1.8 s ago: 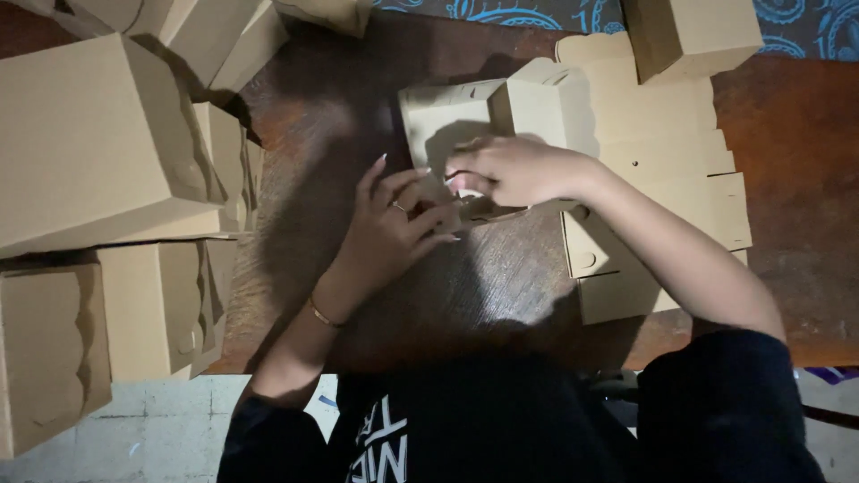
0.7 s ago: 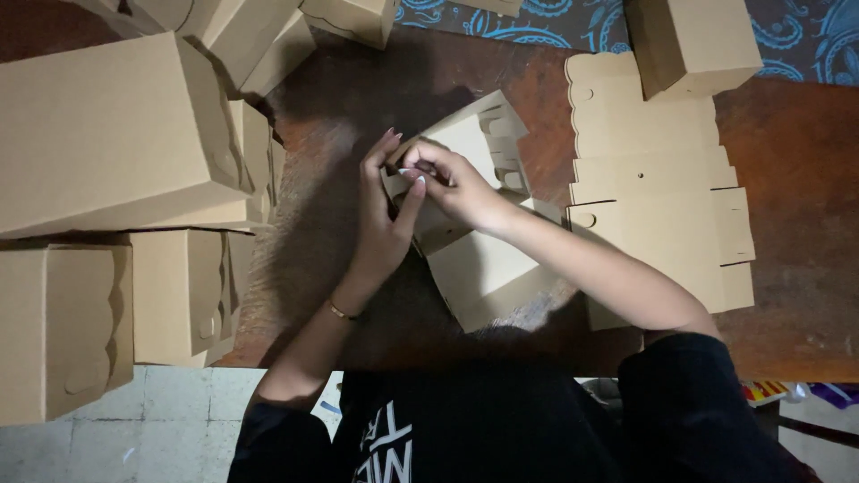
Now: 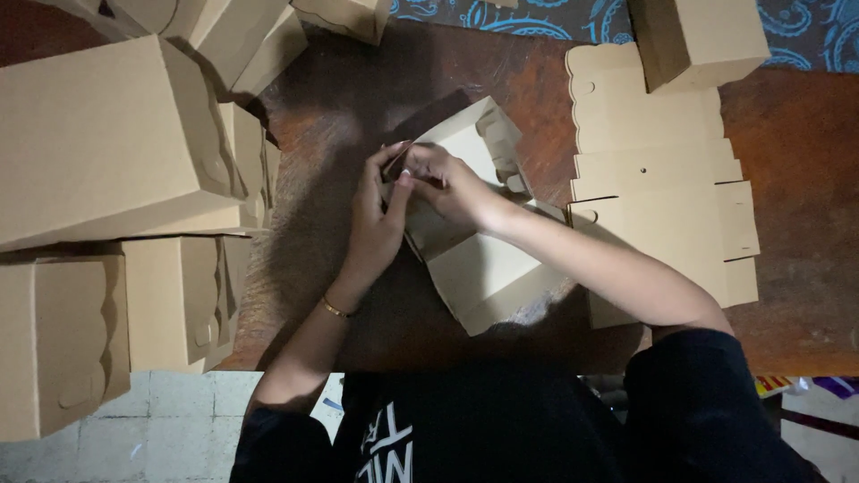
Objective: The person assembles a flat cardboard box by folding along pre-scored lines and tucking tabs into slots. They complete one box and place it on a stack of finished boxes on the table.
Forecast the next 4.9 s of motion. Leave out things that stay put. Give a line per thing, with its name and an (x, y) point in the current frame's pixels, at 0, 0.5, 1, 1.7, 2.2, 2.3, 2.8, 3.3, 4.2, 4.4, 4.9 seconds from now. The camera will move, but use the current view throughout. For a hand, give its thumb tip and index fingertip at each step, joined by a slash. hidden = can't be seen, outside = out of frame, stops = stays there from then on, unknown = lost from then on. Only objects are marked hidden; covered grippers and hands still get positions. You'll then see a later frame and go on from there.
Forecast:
brown cardboard box with scalloped lid: (476, 224) (475, 227) (461, 228) (474, 251) (462, 245) (454, 234) (445, 217) (429, 237) (462, 136) (480, 135) (505, 146)
left hand: (407, 174)/(402, 148) (410, 176)/(404, 144) (383, 201)/(375, 133) (465, 213)/(465, 175) (446, 277)/(487, 251) (431, 276)/(470, 240) (444, 262)/(459, 232) (491, 289)/(510, 260) (445, 208)/(462, 200) (475, 230)/(443, 219) (470, 232)/(457, 240)
right hand: (397, 182)/(401, 180) (403, 176)/(403, 180) (457, 193)/(431, 162) (539, 199)/(543, 156) (555, 175)/(547, 167) (561, 179)/(552, 166) (588, 170)/(579, 157) (560, 223)/(542, 211) (517, 219)/(531, 223) (501, 227)/(512, 233) (498, 264)/(477, 237)

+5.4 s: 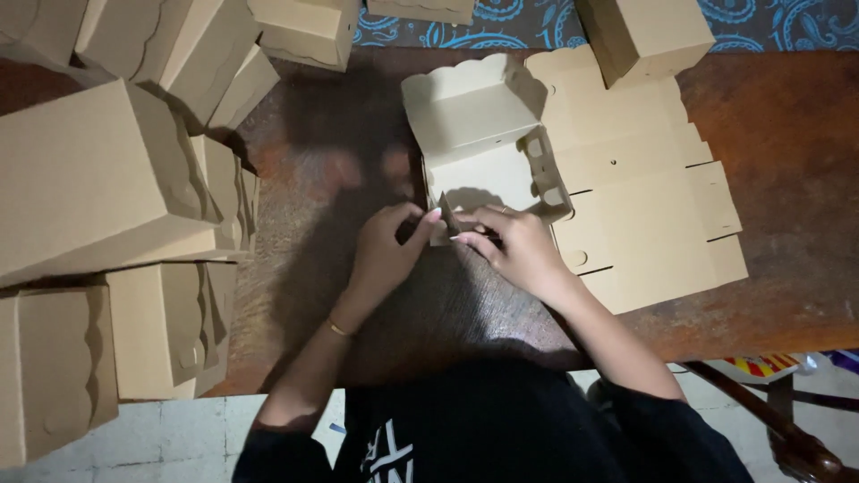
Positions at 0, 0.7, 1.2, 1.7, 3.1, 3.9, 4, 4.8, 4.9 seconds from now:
brown cardboard box with scalloped lid: (483, 150) (486, 145) (429, 123) (448, 125) (447, 126) (443, 157) (443, 162) (432, 163) (428, 169)
left hand: (435, 213)/(429, 222) (430, 222)/(439, 233) (398, 211)/(384, 236) (401, 212)/(383, 232) (427, 231)/(400, 221) (393, 236)/(385, 248) (391, 236)/(385, 247) (372, 192)/(340, 149) (379, 194)/(349, 148)
right hand: (455, 240)/(460, 225) (460, 249)/(462, 231) (404, 238)/(406, 212) (411, 227)/(408, 221) (423, 221)/(420, 207) (447, 206)/(448, 205) (504, 158)/(499, 154) (507, 158)/(501, 101) (510, 167)/(503, 114)

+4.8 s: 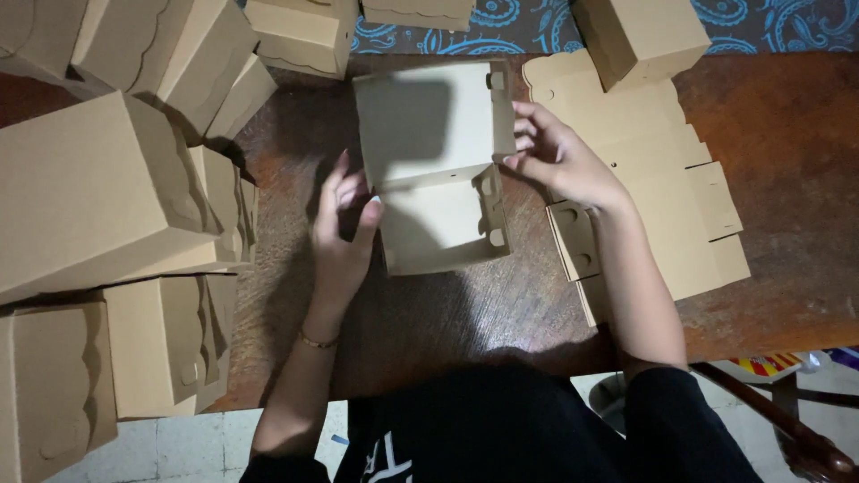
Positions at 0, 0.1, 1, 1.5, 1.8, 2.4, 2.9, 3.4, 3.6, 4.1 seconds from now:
brown cardboard box with scalloped lid: (435, 172) (431, 178) (433, 178) (440, 198) (441, 211) (443, 211) (421, 160) (408, 150) (396, 158) (383, 157)
left hand: (376, 202)/(343, 159) (383, 205)/(351, 159) (363, 203)/(357, 171) (359, 216)/(367, 160) (359, 213)/(380, 185) (369, 221)/(352, 175) (360, 202)/(344, 153) (437, 237)/(317, 148) (438, 232)/(308, 153) (432, 229)/(311, 164)
right hand: (509, 165)/(502, 109) (513, 173)/(504, 122) (508, 163)/(495, 137) (505, 183)/(482, 146) (514, 185)/(481, 169) (505, 173)/(499, 159) (485, 203)/(468, 118) (440, 200)/(463, 128) (429, 217)/(451, 136) (422, 233)/(430, 148)

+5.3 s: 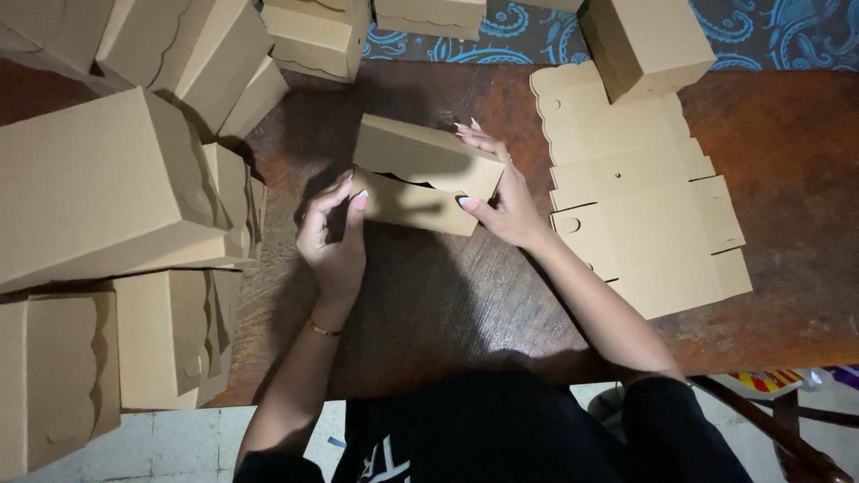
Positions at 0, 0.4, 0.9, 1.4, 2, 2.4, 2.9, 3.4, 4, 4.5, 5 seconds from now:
brown cardboard box with scalloped lid: (424, 174) (421, 182) (422, 189) (432, 205) (418, 201) (414, 206) (408, 207) (403, 211) (696, 26) (661, 52) (661, 52)
left hand: (363, 196)/(351, 183) (368, 202)/(360, 189) (363, 195)/(323, 164) (404, 250)/(352, 164) (357, 215)/(339, 159) (360, 216)/(346, 158) (343, 214)/(343, 167) (342, 211)/(341, 178) (392, 218)/(381, 172) (392, 213)/(384, 172) (540, 247)/(534, 239)
right hand: (457, 201)/(467, 144) (458, 204)/(463, 145) (466, 207)/(457, 152) (472, 167)/(474, 154) (505, 218)/(467, 143) (505, 200)/(468, 143) (455, 250)/(469, 146) (442, 253)/(448, 170) (648, 72)/(741, 24) (708, 93)/(722, 73) (375, 369)/(329, 327)

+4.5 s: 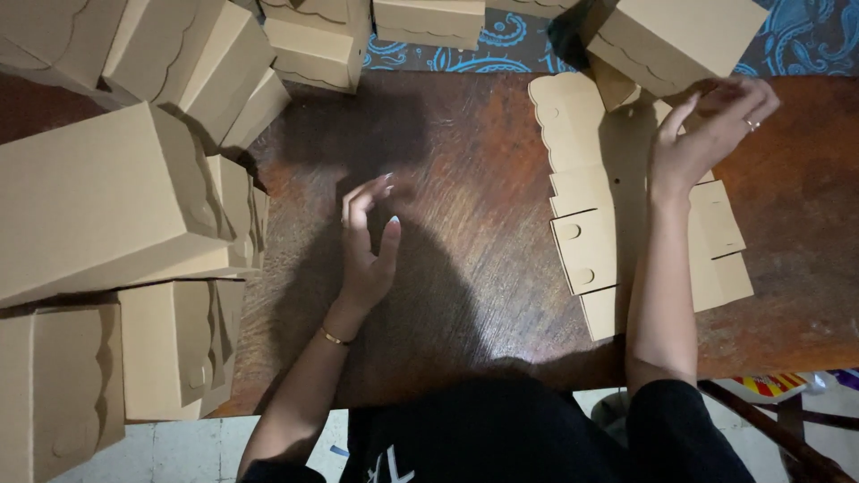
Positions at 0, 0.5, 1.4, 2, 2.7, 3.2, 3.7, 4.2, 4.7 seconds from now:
left hand: (393, 222)/(385, 181) (541, 253)/(535, 245) (550, 281)/(538, 280) (552, 284)/(540, 282) (553, 289)/(544, 281) (550, 288)/(539, 280) (551, 287)/(540, 279) (549, 287)/(539, 280) (556, 302)/(578, 274)
right hand: (705, 100)/(718, 81) (377, 377)/(331, 335) (347, 388)/(275, 368) (345, 390)/(272, 367) (347, 392)/(280, 366) (343, 393)/(278, 356) (340, 397)/(298, 354) (342, 397)/(295, 355) (508, 143)/(527, 150)

